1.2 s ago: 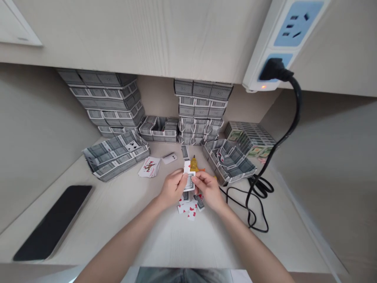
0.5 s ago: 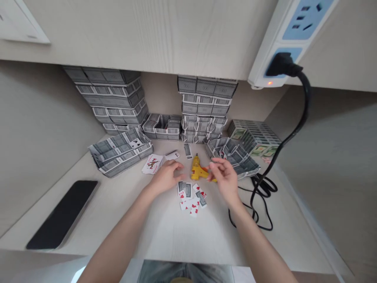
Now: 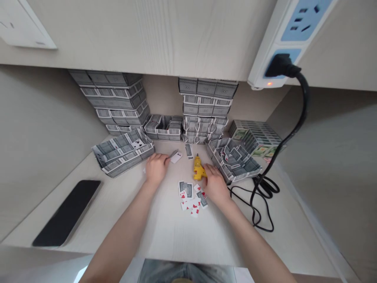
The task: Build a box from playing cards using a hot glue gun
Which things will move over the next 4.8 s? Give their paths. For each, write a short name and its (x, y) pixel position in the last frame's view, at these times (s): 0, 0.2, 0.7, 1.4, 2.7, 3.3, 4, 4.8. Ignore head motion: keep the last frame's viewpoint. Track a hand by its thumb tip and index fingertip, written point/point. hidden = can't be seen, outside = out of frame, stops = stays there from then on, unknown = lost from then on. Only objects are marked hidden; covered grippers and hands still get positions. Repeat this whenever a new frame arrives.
spade playing card: (176, 157) (176, 156) (176, 160) (178, 160) (180, 165) (181, 165) (181, 164) (177, 159)
left hand: (170, 160)/(169, 159) (170, 159)/(170, 159) (173, 159)/(174, 158) (176, 159)/(175, 160) (178, 163)/(181, 163) (177, 163)/(180, 162) (175, 162)/(178, 162) (173, 159)/(174, 158)
right hand: (208, 179)/(203, 165) (207, 180)/(202, 166) (205, 178)/(201, 168) (198, 175)/(200, 176) (197, 174)/(196, 172) (199, 173)/(198, 170) (201, 171)/(202, 172) (206, 177)/(200, 172)

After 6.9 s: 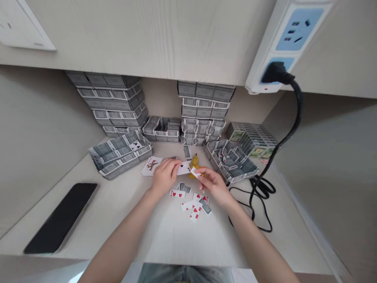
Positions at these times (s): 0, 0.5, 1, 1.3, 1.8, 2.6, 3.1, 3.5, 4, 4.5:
spade playing card: (183, 167) (188, 175) (190, 178) (191, 179) (191, 177) (191, 184) (194, 185) (199, 193) stops
small heart card strip: (196, 172) (197, 173) (198, 175) (198, 175) (200, 173) (199, 176) (199, 175) (201, 179) stops
left hand: (179, 167)/(182, 165) (182, 172)/(188, 171) (184, 174)/(189, 174) (185, 173)/(188, 172) (190, 169)/(190, 172) (196, 175)/(193, 181) (196, 175)/(193, 181) (200, 182)/(197, 190) (201, 185)/(196, 193) (202, 187)/(194, 196)
right hand: (198, 177)/(197, 174) (199, 176)/(201, 174) (200, 175)/(202, 174) (200, 175)/(204, 175) (202, 171)/(203, 171) (201, 174)/(200, 173) (203, 172)/(201, 172) (203, 174)/(203, 179) stops

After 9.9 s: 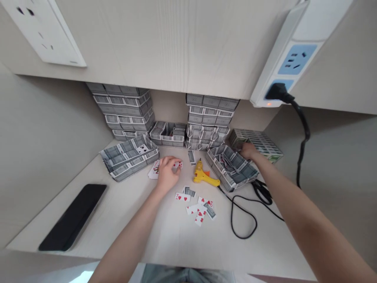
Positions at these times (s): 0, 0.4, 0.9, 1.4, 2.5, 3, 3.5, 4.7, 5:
yellow hot glue gun: (201, 175) (201, 175) (199, 174) (206, 171) (210, 173) (212, 172) (211, 174) (203, 169) (203, 169)
diamond number playing card: (177, 165) (178, 165) (181, 165) (178, 165) (187, 174) (187, 172) (183, 166) (184, 165) (188, 168)
card strip with two red hearts: (183, 197) (183, 197) (183, 197) (183, 197) (183, 197) (183, 197) (183, 197) (183, 197) (199, 181)
left hand: (177, 168)/(181, 162) (174, 167)/(178, 160) (178, 165)/(180, 165) (176, 161)/(177, 163) (184, 170)/(182, 171) (182, 169)/(181, 171) (176, 164)/(176, 166) (180, 164)/(179, 164) (182, 167)/(183, 166)
right hand: (241, 151)/(239, 150) (244, 150)/(242, 143) (210, 181)/(202, 171) (204, 178)/(205, 180) (205, 179)/(207, 190) (207, 178)/(209, 187) (206, 179)/(209, 177) (188, 198)/(192, 197) (204, 180)/(205, 183)

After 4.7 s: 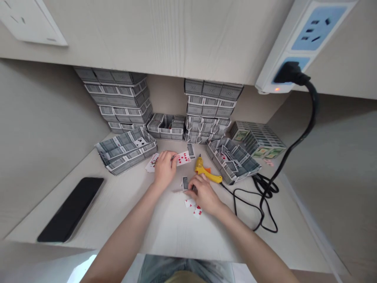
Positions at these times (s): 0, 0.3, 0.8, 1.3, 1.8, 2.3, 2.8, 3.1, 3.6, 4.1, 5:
diamond number playing card: (183, 159) (186, 162) (195, 173) (199, 178) (197, 177) (196, 183) (199, 185) (198, 186) (201, 188) (201, 189) hidden
card strip with two red hearts: (181, 191) (198, 175) (203, 170) (205, 172) (205, 172) (203, 176) (205, 173) (205, 173) (207, 178) (207, 179) hidden
left hand: (178, 158)/(177, 158) (180, 160)/(181, 160) (189, 170)/(191, 170) (192, 170)/(191, 171) (199, 170)/(196, 168) (201, 177)/(198, 180) (203, 177)/(200, 184) (202, 177)/(198, 185) (205, 179)/(201, 188) (205, 180)/(197, 189) (180, 157)/(183, 165)
right hand: (186, 191)/(190, 191) (203, 174)/(204, 177) (209, 168)/(211, 172) (210, 170)/(214, 176) (208, 170)/(208, 175) (205, 172)/(205, 177) (212, 168)/(207, 177) (211, 167)/(208, 179) (208, 170)/(204, 177) (208, 169)/(207, 177) (217, 170)/(217, 159)

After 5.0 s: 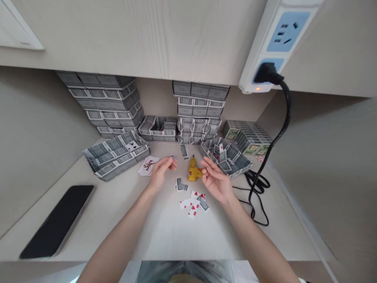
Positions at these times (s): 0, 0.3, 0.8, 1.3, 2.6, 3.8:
yellow hot glue gun: (194, 171) (194, 171) (194, 170) (197, 170) (202, 168) (203, 167)
red face playing card: (173, 160) (170, 161) (169, 159) (173, 158) (177, 169) (176, 168)
left hand: (172, 159)/(176, 166) (169, 161)/(169, 154) (166, 158)/(167, 158) (167, 157)/(168, 158) (172, 164)/(171, 164) (170, 164)/(170, 164)
right hand: (209, 170)/(209, 159) (203, 170)/(199, 169) (202, 180)/(198, 169) (198, 177)/(195, 170) (197, 173)/(197, 180) (198, 172)/(200, 179)

